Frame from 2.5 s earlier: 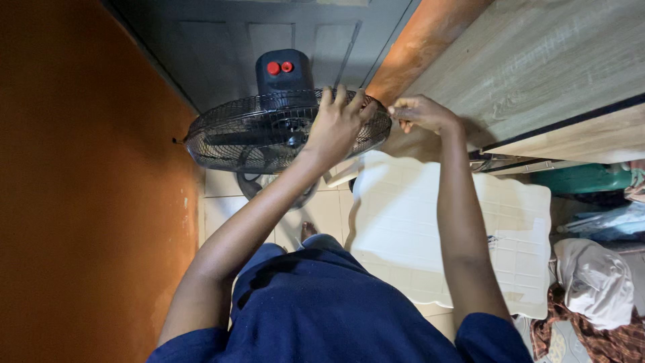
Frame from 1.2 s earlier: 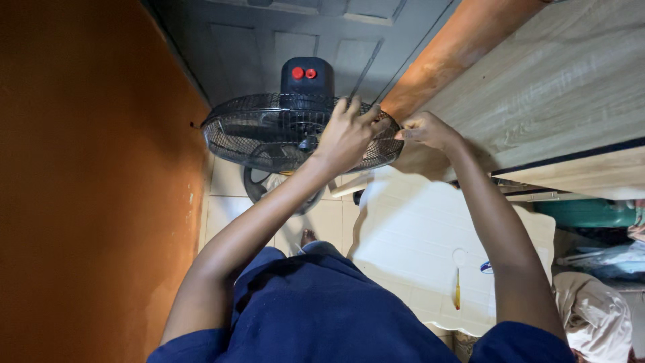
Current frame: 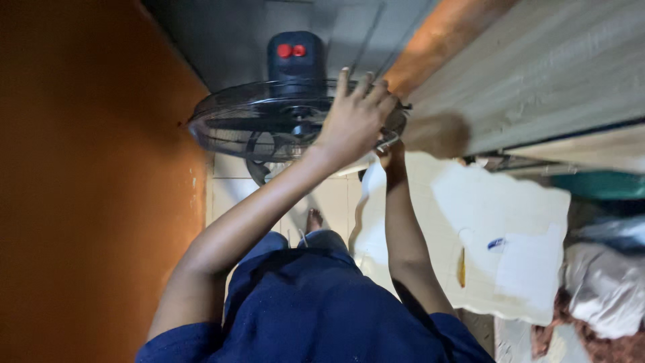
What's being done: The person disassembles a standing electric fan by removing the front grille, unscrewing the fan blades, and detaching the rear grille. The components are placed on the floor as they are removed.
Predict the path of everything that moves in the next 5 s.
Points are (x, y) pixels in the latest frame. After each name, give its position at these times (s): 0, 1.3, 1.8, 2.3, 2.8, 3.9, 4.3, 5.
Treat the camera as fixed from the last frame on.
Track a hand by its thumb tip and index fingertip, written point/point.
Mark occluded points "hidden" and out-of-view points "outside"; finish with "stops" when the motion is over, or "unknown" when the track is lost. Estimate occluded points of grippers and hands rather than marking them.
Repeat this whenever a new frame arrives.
round wire front grille with gold center: (294, 139) (258, 150) (263, 152) (284, 148) (295, 140) (308, 148) (337, 147) (355, 137)
left hand: (379, 124)/(390, 94) (375, 166)/(379, 147) (383, 162)/(381, 145) (433, 185)/(445, 167) (313, 141)/(319, 112) (215, 137)/(226, 129) (218, 148)/(226, 143) (215, 147)/(222, 144)
right hand: (375, 126)/(370, 125) (372, 158)/(370, 159) (386, 150)/(379, 148) (385, 151)/(367, 148) (371, 164)/(393, 149) (282, 140)/(276, 116) (224, 167)/(207, 144) (207, 146)/(191, 120)

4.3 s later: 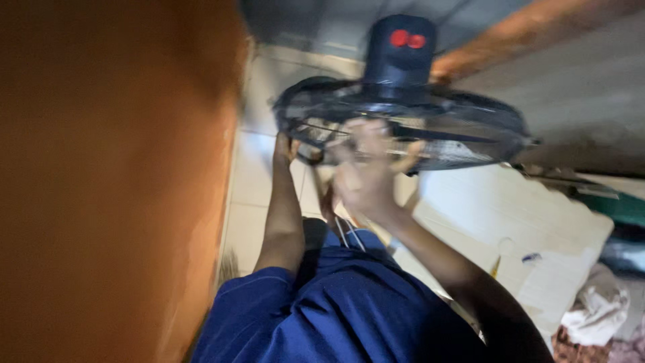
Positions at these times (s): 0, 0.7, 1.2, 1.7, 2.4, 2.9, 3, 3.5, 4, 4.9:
round wire front grille with gold center: (401, 146) (420, 141) (420, 136) (409, 147) (395, 165) (375, 215) (372, 220) (361, 248) (373, 269) (421, 249)
yellow-handled screwdriver: (496, 266) (496, 266) (496, 266) (496, 266) (496, 266) (496, 266) (496, 266) (496, 266) (496, 266) (500, 296)
left hand: (286, 118)/(294, 114) (284, 117)/(290, 115) (284, 108)/(287, 106) (331, 125)/(322, 124) (300, 124)/(304, 116) (294, 160)/(305, 145) (293, 165)/(303, 149) (298, 200)/(310, 182) (303, 238)/(313, 214) (358, 253)/(356, 216)
right hand: (337, 168)/(329, 142) (296, 125)/(287, 94) (315, 138)/(296, 113) (307, 150)/(302, 127) (449, 181)/(479, 163) (379, 295)/(383, 286) (370, 307)/(374, 298) (332, 338)/(323, 332) outside (512, 314)/(515, 309)

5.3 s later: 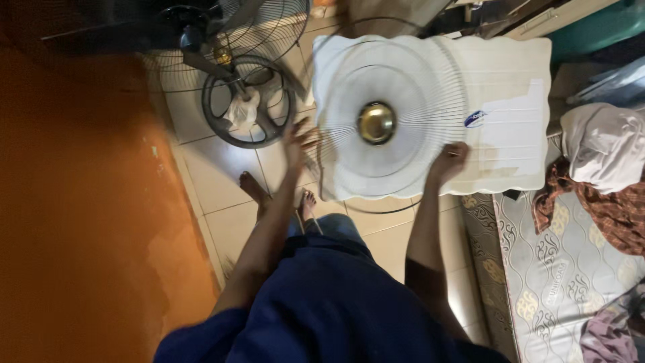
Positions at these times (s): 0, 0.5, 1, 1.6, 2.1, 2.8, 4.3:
round wire front grille with gold center: (378, 121) (426, 119) (414, 124) stops
yellow-handled screwdriver: (453, 153) (356, 150) (246, 126) (135, 65) (105, 53) (101, 50) (81, 38)
black fan blade assembly: (192, 40) (192, 40) (192, 40) (195, 54) (193, 60) (196, 65) (190, 69)
left hand: (298, 131)/(299, 118) (356, 122)/(346, 99) (212, 74)/(216, 77) (157, 63)/(162, 60) (165, 50)/(171, 53) (165, 48)/(178, 52) (166, 72)/(181, 73)
right hand: (449, 141)/(451, 136) (357, 143)/(361, 135) (262, 107)/(265, 104) (167, 43)/(177, 49) (154, 53)/(175, 47) (157, 53)/(173, 53) (161, 75)/(162, 46)

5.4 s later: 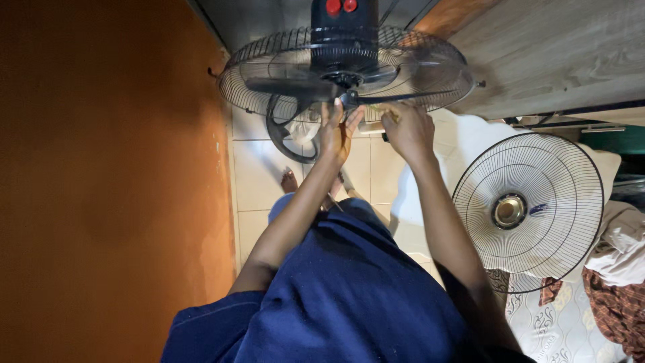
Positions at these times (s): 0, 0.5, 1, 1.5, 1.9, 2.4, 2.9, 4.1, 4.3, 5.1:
yellow-handled screwdriver: (383, 110) (379, 96) (375, 96) stops
left hand: (337, 106)/(326, 97) (341, 107)/(338, 98) (341, 108)/(335, 98) (343, 109)/(333, 101) (343, 107)/(335, 97) (340, 107)/(334, 98) (341, 107)/(334, 98) (343, 106)/(338, 99) stops
right hand: (385, 120)/(384, 107) (390, 97)/(383, 92) (387, 98)/(381, 95) (384, 95)/(383, 101) (386, 92)/(387, 103) (378, 99)/(379, 95) (378, 100)/(384, 98) (376, 100)/(384, 101) (381, 94)/(384, 95) (380, 91)/(385, 96)

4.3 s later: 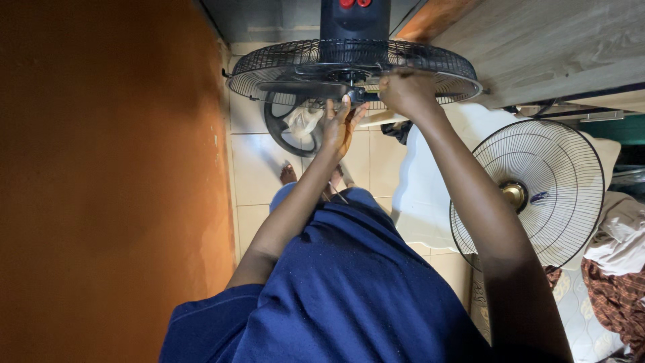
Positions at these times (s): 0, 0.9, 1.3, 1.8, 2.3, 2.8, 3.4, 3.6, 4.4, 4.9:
right hand: (384, 87)/(387, 88) (384, 84)/(389, 89) (377, 92)/(390, 90) (377, 79)/(383, 88) (377, 85)/(384, 89) (377, 82)/(383, 96) (374, 83)/(383, 88) (379, 78)/(385, 93) (376, 93)/(378, 89) (374, 100)/(374, 93)

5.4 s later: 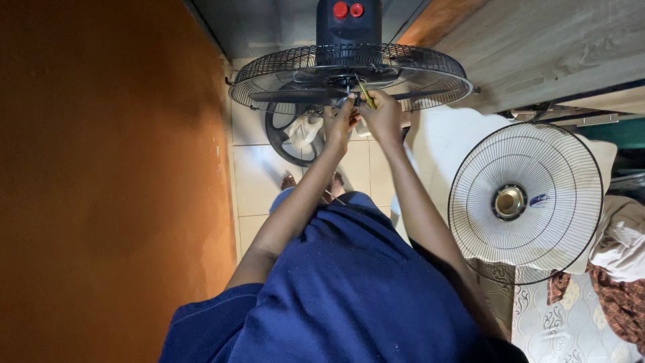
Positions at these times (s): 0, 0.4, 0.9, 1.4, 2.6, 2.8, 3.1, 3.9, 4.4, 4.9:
yellow-handled screwdriver: (367, 96) (367, 96) (367, 95) (371, 96) (374, 94) (375, 93) stops

